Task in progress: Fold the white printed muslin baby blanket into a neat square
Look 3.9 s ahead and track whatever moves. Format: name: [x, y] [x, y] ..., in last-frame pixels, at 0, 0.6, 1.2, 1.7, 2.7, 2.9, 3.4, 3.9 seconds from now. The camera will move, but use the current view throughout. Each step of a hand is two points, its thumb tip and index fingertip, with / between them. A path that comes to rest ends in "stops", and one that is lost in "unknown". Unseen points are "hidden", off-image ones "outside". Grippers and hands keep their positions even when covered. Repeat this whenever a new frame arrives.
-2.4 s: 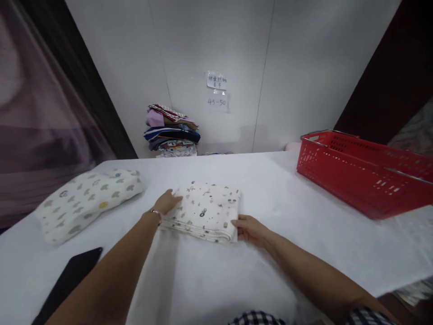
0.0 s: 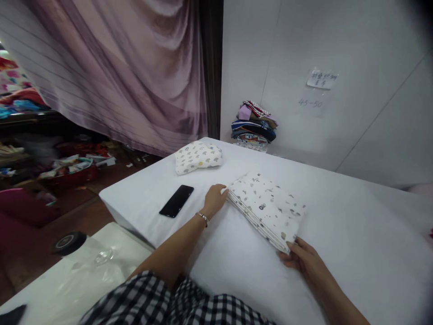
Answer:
left hand: [227, 191]/[227, 188] [230, 189]/[228, 191] [231, 190]/[227, 191] [233, 187]/[232, 182] [253, 192]/[247, 182] stops
right hand: [285, 241]/[283, 237] [284, 238]/[284, 236] [285, 235]/[283, 236] [283, 235]/[283, 232] [297, 233]/[296, 242] [286, 204]/[289, 198] [278, 203]/[289, 198] [272, 196]/[283, 192]

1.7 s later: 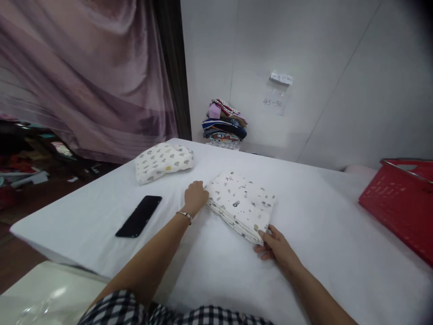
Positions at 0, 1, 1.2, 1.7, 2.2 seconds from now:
left hand: [206, 190]/[206, 185] [227, 193]/[221, 183] stops
right hand: [258, 230]/[258, 226] [268, 225]/[269, 234] [258, 199]/[260, 194] [252, 199]/[261, 193] [247, 193]/[256, 187]

